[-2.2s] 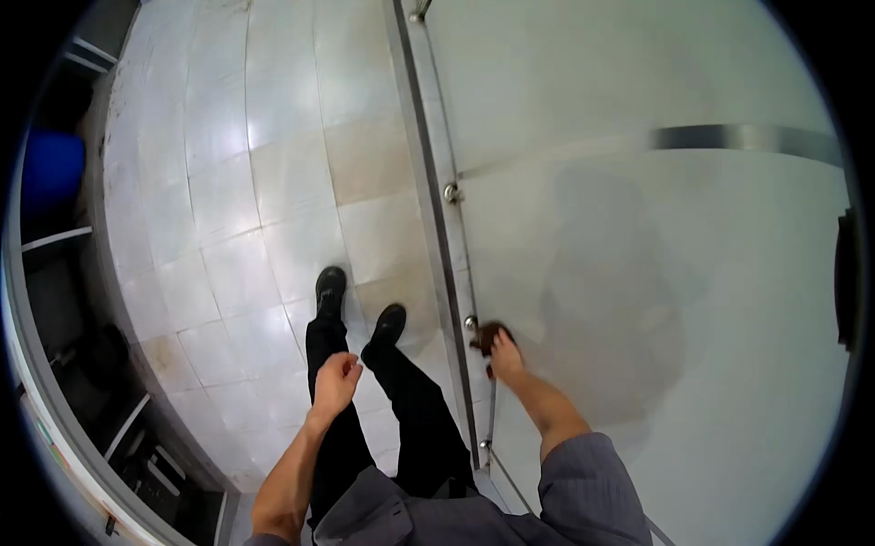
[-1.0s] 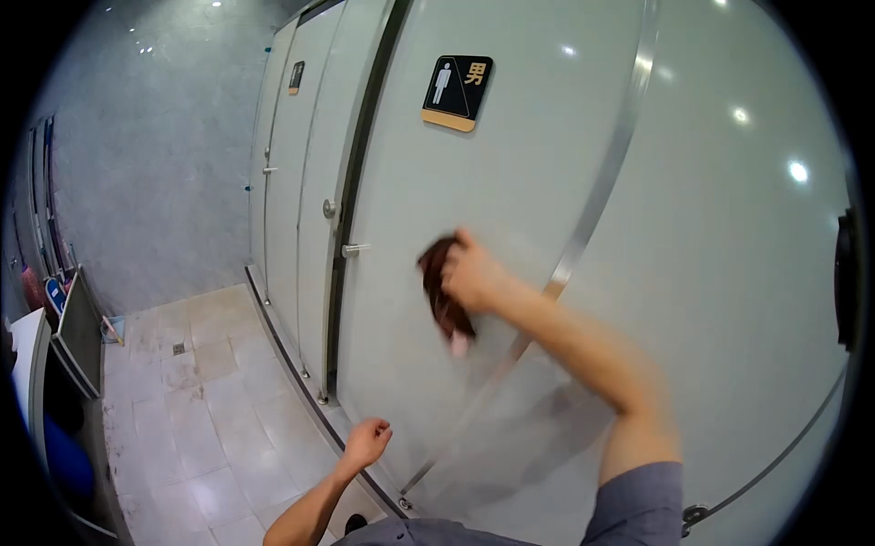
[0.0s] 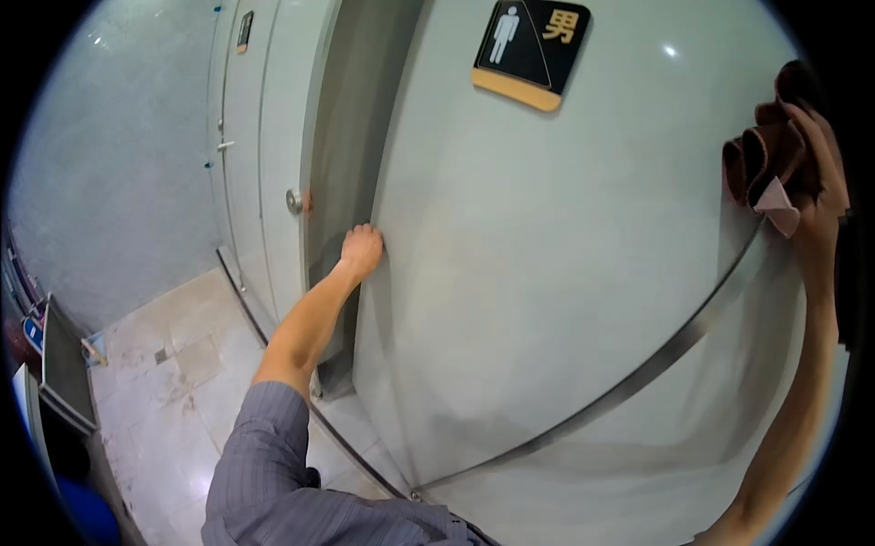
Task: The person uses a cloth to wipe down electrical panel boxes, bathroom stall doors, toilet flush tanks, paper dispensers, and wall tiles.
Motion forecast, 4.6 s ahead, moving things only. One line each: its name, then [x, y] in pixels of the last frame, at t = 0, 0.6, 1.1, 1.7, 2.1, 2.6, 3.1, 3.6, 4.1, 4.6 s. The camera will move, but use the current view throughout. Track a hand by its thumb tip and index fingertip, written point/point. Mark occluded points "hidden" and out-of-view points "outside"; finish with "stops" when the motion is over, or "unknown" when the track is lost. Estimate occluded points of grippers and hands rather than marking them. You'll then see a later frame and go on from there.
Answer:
brown cleaning cloth: [777, 153] outside [326, 110] outside [337, 209] [757, 119] [342, 328] [358, 201] [441, 357] [380, 420]
stall door with men's sign: [540, 246] [524, 267] [526, 258] [521, 286] [517, 293] [511, 268] [496, 280] [473, 287] [433, 275] [420, 303]
left hand: [376, 247]/[373, 240] [337, 264]/[338, 250] [320, 274]/[319, 264] [317, 277]/[319, 267] [319, 275]/[323, 263] [316, 271]/[317, 266] stops
right hand: [795, 160]/[788, 110] outside [340, 117]/[347, 116] outside [348, 222]/[349, 212] [705, 131]/[711, 83] [350, 348]/[351, 342] [349, 226]/[349, 208] [453, 378]/[457, 360] [374, 402]/[387, 410]

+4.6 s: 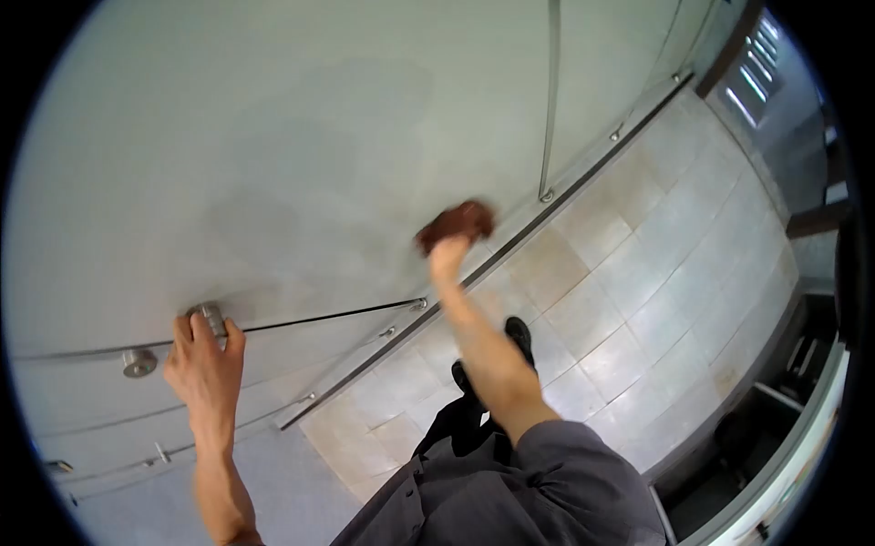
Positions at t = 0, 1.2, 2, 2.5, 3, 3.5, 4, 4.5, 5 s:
brown cleaning cloth: [457, 225] [425, 284] [313, 341] [89, 401] [79, 382] hidden [62, 436] hidden [222, 385]
stall door with men's sign: [260, 136] [307, 170] [124, 177] [81, 129] stops
left hand: [221, 321]/[207, 331] [188, 324]/[178, 327] [217, 325]/[199, 336] [188, 476]/[182, 484] [161, 467]/[160, 474] [127, 462]/[117, 465] [149, 459]/[142, 459] [131, 463]/[125, 465] [199, 461]/[195, 463]
right hand: [431, 231]/[442, 214] [429, 276]/[425, 275] [301, 365]/[284, 352] [95, 408]/[85, 405] [108, 401]/[98, 400] unknown

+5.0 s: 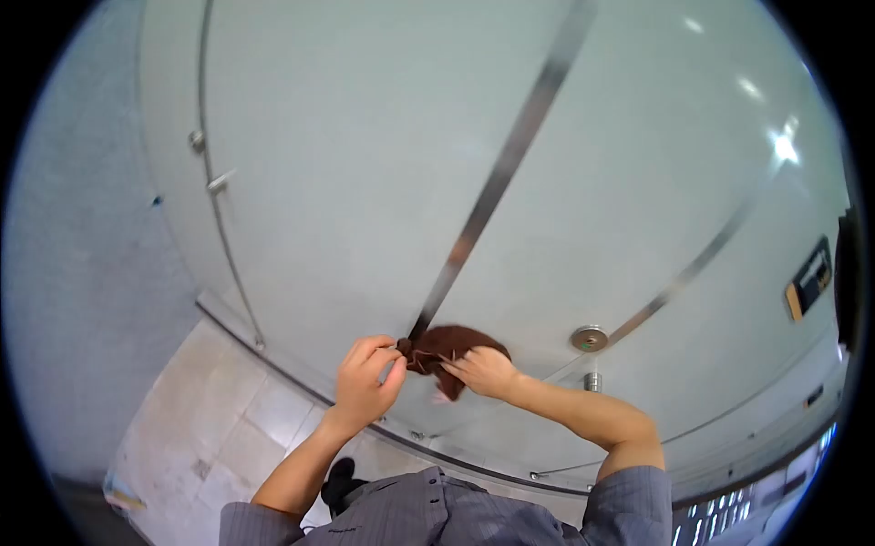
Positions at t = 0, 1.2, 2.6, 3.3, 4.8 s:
brown cleaning cloth: [448, 355] [429, 346] [363, 241] [379, 272] hidden
stall door with women's sign: [335, 171] [335, 171] [335, 171] [337, 113] [326, 122]
left hand: [402, 365]/[399, 360] [365, 498]/[364, 498] [316, 495]/[314, 495] [208, 183]/[210, 173] [216, 195]/[210, 191]
right hand: [462, 375]/[450, 365] [452, 374]/[436, 365] [389, 256]/[371, 240] [393, 294]/[380, 284] unknown

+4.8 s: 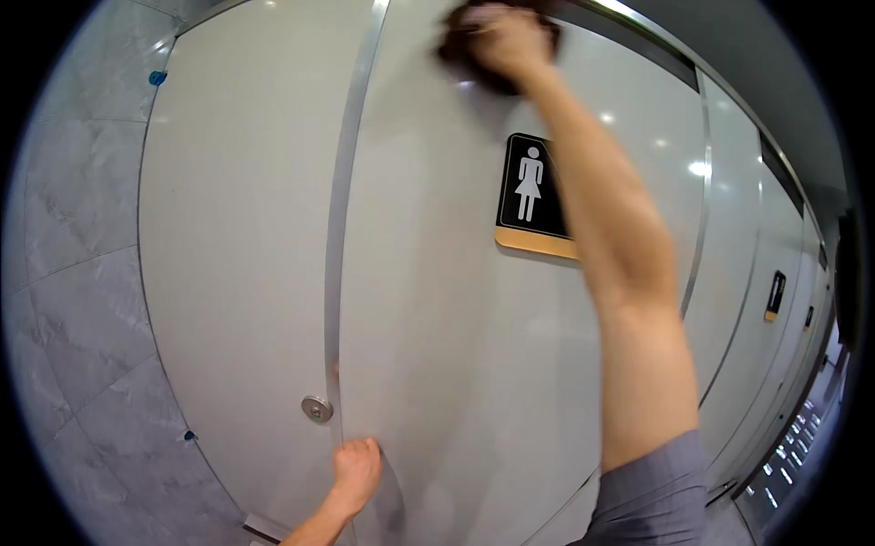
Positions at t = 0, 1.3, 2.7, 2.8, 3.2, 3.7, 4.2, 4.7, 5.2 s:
brown cleaning cloth: [495, 44] [356, 302] [692, 136] [689, 159] [476, 439] [387, 276] [461, 491] [598, 431] [404, 507]
stall door with women's sign: [499, 369] [510, 375] [505, 372] [505, 370] [512, 372] [487, 405] [494, 419] [494, 446] [461, 464]
right hand: [484, 39]/[493, 35] [376, 315]/[367, 304] [678, 117]/[675, 114] [671, 152]/[673, 142] [480, 450]/[472, 440] [366, 288]/[355, 273] [465, 505]/[455, 503] [582, 437]/[603, 421] [388, 500]/[403, 495]

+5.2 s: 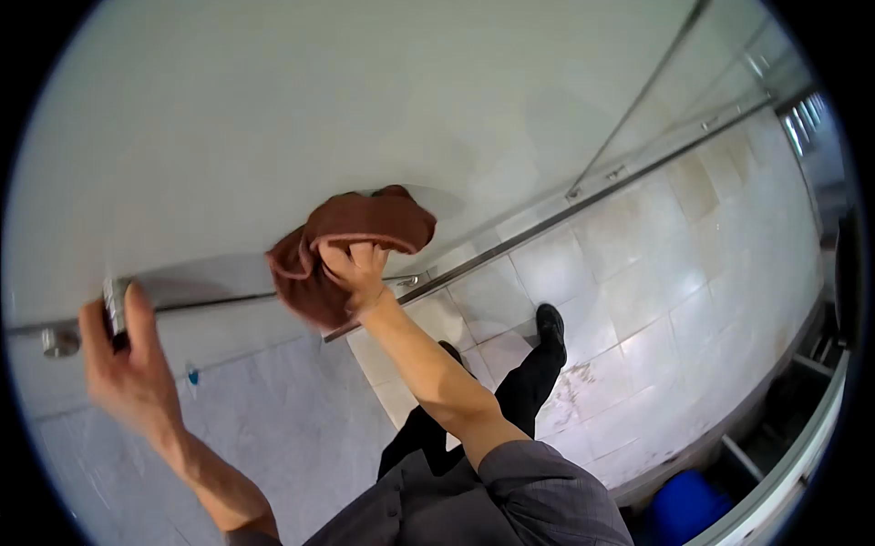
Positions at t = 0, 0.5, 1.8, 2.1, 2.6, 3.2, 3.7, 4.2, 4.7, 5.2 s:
brown cleaning cloth: [344, 248] [554, 199] hidden [151, 335] hidden hidden hidden hidden hidden [205, 392]
stall door with women's sign: [328, 109] [363, 143] hidden hidden hidden hidden hidden hidden hidden hidden
left hand: [130, 292]/[123, 302] [93, 306]/[69, 303] [206, 455]/[200, 445] [199, 455]/[198, 450] [144, 449]/[148, 450] [78, 430]/[77, 432] [74, 431]/[73, 433] [89, 439]/[87, 441] [110, 444]/[108, 447] [203, 470]/[201, 469]
right hand: [312, 262]/[323, 232] [559, 186]/[557, 178] unknown

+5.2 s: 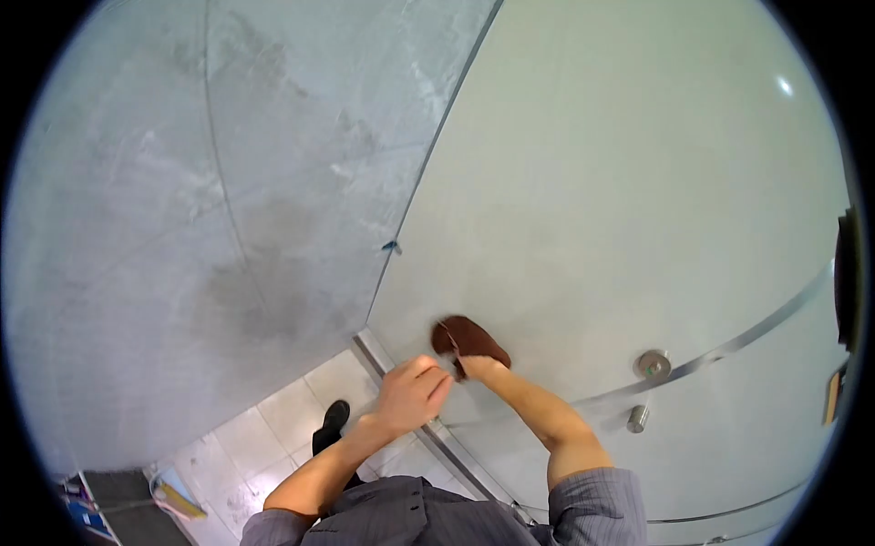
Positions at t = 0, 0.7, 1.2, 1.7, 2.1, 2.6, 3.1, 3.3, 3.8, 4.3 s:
brown cleaning cloth: [468, 344] [461, 210] [452, 421] [493, 323] [631, 214] [501, 354] [381, 467] [447, 501] [412, 488] [381, 467]
stall door with women's sign: [752, 430] [752, 430] [752, 430] [752, 430] [752, 430] [752, 430] [752, 430] [752, 430] [729, 435] [728, 439]
left hand: [447, 381]/[446, 377] [427, 454]/[425, 453] [373, 478]/[372, 478] [409, 479]/[406, 477] [380, 500]/[378, 496] [392, 481]/[387, 475] [417, 483]/[425, 456] [466, 526]/[470, 507] [408, 518]/[405, 510] [330, 493]/[326, 485]
right hand: [450, 336]/[452, 333] [450, 230]/[443, 212] [438, 423]/[440, 415] [483, 337]/[481, 317] [627, 234]/[630, 201] [562, 305]/[524, 286] [407, 498]/[406, 463] [531, 482]/[563, 462] [611, 418]/[648, 400] outside

